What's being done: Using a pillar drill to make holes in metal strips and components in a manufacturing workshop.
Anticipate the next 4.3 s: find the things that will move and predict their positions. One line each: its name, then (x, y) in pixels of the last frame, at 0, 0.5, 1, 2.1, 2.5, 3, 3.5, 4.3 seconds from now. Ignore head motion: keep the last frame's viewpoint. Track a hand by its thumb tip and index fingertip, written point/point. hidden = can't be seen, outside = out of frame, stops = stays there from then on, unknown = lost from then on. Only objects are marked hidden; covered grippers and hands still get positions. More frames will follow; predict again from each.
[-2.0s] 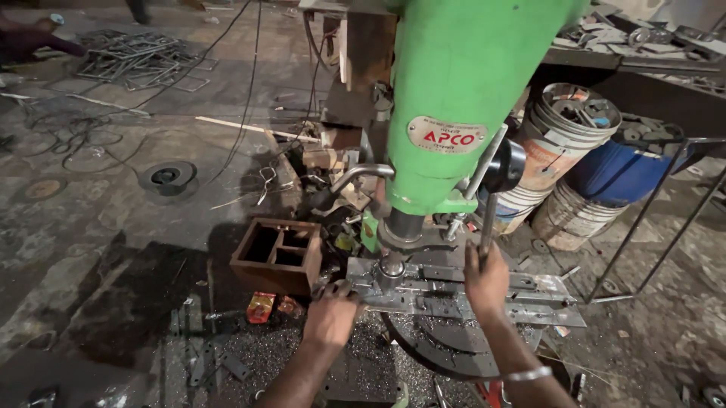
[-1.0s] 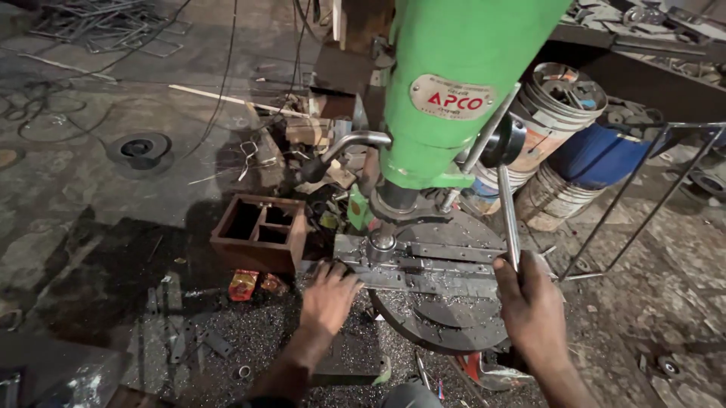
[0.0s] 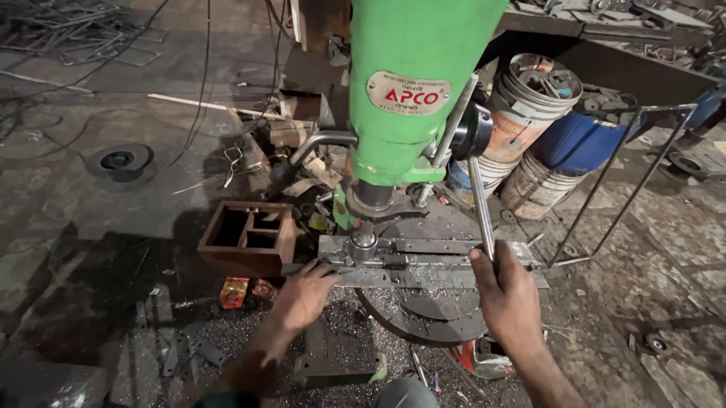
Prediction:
metal angle bracket with holes and slot: (356, 278) (357, 277) (355, 309) (401, 292) (357, 295) (375, 297) (423, 318) (372, 315)
left hand: (327, 290)/(340, 271) (343, 293)/(338, 271) (331, 319)/(333, 310) (400, 304)/(407, 313) (362, 311)/(372, 314) (379, 307)/(386, 311) (416, 324)/(418, 336) (363, 319)/(364, 325)

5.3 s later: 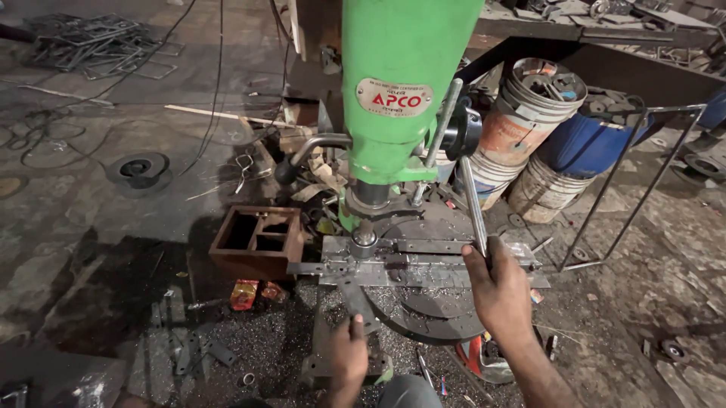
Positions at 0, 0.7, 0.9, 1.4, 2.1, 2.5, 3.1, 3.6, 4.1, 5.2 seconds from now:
metal angle bracket with holes and slot: (356, 304) (396, 329) (368, 302) (361, 274) stops
left hand: (358, 317)/(366, 326) (382, 343)/(379, 351) (348, 315)/(349, 308) (349, 283)/(346, 271) (355, 278)/(342, 267) (354, 279)/(347, 276) (355, 277)/(346, 276) (358, 277)/(343, 267) (351, 281)/(332, 265) (314, 292)/(327, 283)
right hand: (466, 248)/(482, 257) (467, 250)/(481, 254) (472, 248)/(484, 253) (472, 248)/(487, 260) (472, 245)/(488, 263) (459, 243)/(469, 265) (459, 237)/(468, 259) (456, 230)/(464, 254) (455, 228)/(463, 251) (452, 224)/(462, 246)

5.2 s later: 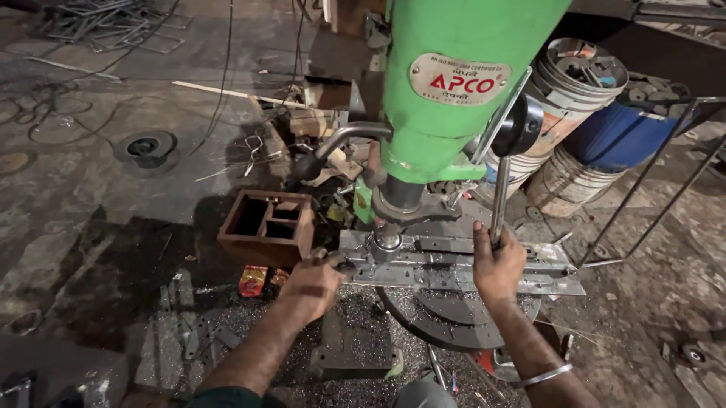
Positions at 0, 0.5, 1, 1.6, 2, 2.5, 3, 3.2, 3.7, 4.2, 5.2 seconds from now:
steel drill feed lever: (499, 204) (498, 206) (499, 206) (495, 204) (497, 204) (497, 204) (495, 206) (494, 206) (494, 205) (492, 204) (547, 224)
left hand: (326, 289)/(340, 279) (329, 282)/(345, 272) (327, 283)/(348, 278) (332, 284)/(352, 273) (338, 287)/(346, 271) (331, 291)/(330, 287) (331, 289)/(347, 276) (328, 288)/(349, 280) (325, 289)/(355, 277) (325, 297)/(357, 276) (358, 302)/(358, 282)
right hand: (478, 224)/(487, 248) (477, 224)/(488, 246) (478, 222)/(487, 243) (478, 219)/(484, 237) (476, 218)/(484, 234) (476, 218)/(484, 240) (474, 218)/(481, 239) (474, 218)/(481, 238) (474, 217)/(480, 236) (473, 216)/(480, 232) (544, 266)/(566, 241)

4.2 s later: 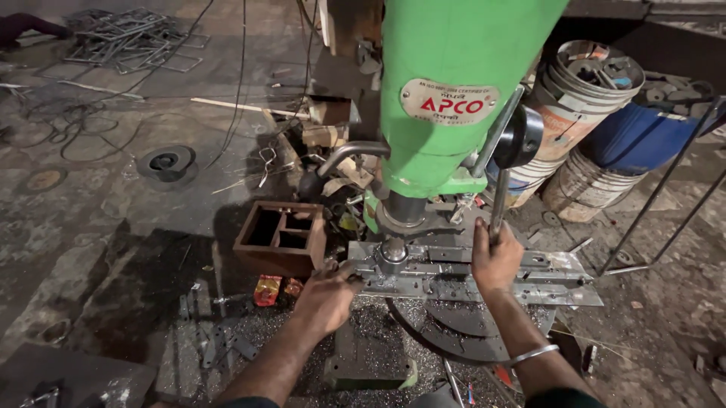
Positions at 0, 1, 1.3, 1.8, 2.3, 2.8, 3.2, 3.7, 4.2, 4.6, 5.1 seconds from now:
metal angle bracket with holes and slot: (390, 286) (388, 287) (376, 311) (315, 330) (371, 315) (421, 308) (382, 310) (400, 324) (414, 306) (403, 331) (395, 356)
steel drill feed lever: (499, 209) (551, 228) (548, 231) (544, 233) (547, 237) (544, 234) (547, 234) (547, 234) (547, 231) (550, 233) (558, 238)
left hand: (334, 303)/(366, 282) (367, 308)/(367, 288) (360, 345)/(355, 317) (301, 353)/(305, 356) (366, 332)/(367, 330) (424, 322)/(426, 313) (388, 324)/(394, 319) (390, 330)/(393, 330) (405, 322)/(406, 315) (388, 356)/(393, 351) (369, 397)/(375, 373)
right hand: (480, 220)/(487, 236) (550, 270)/(572, 244) (547, 273)/(568, 254) (539, 276)/(565, 260) (541, 280)/(565, 263) (535, 280)/(563, 262) (538, 277)/(569, 266) (536, 280)/(568, 267) (538, 279)/(567, 263) (539, 280)/(570, 267) (552, 285)/(578, 277)

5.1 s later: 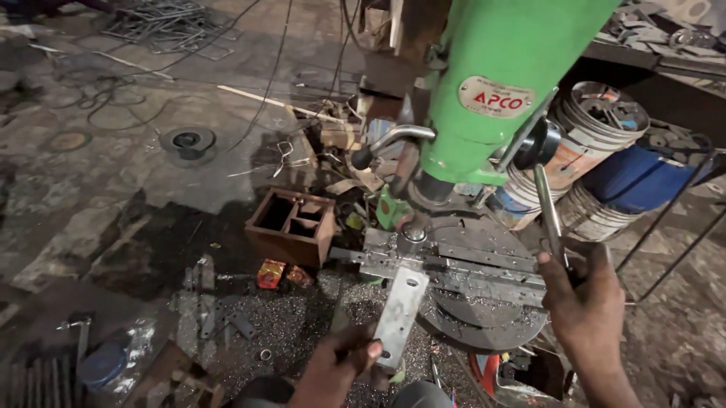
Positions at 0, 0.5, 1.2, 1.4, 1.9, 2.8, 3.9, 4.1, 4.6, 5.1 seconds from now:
metal angle bracket with holes and slot: (399, 316) (389, 365) (388, 362) (388, 366) (392, 360) (402, 348) (398, 349) (397, 349) (381, 357) (341, 386)
steel drill feed lever: (551, 220) (552, 216) (551, 217) (548, 217) (548, 216) (546, 214) (550, 213) (550, 214) (569, 210) (589, 208)
left hand: (374, 344)/(379, 332) (363, 342)/(359, 334) (362, 336)/(360, 332) (366, 333)/(355, 324) (365, 325)/(358, 323) (371, 327)/(373, 327) (368, 324)/(363, 319) (367, 325)/(361, 322) (350, 334)/(353, 345) (292, 374)/(299, 371)
right hand: (542, 257)/(564, 254) (542, 256)/(563, 248) (543, 256)/(560, 247) (542, 256)/(561, 252) (544, 253)/(560, 249) (542, 253)/(557, 247) (547, 254)/(562, 249) (547, 255)/(562, 250) (588, 266)/(588, 260) (392, 379)/(382, 376)

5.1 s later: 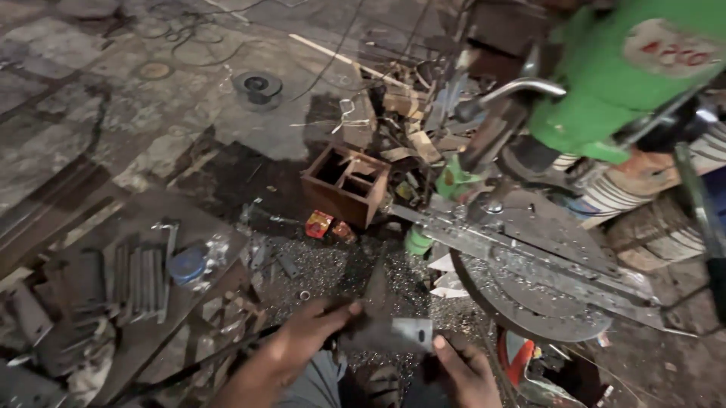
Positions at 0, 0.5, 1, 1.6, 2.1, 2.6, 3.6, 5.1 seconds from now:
metal angle bracket with holes and slot: (391, 334) (287, 364) (177, 404) (194, 370) (278, 386) (303, 385) outside (292, 371)
blue tape measure: (187, 265) (187, 265) (184, 258) (249, 293) (302, 340) (358, 390) hidden hidden
left hand: (354, 311)/(354, 313) (239, 368)/(243, 363) outside (130, 403)/(136, 401) outside/(241, 369) (266, 363)/(278, 362) (281, 402)/(292, 379) (268, 389)/(282, 352)
right hand: (439, 340)/(428, 336) (330, 357)/(329, 351) (193, 257)/(222, 230) (267, 290)/(260, 273) (319, 336)/(308, 334) (344, 399)/(341, 363) (351, 402)/(350, 370) unknown

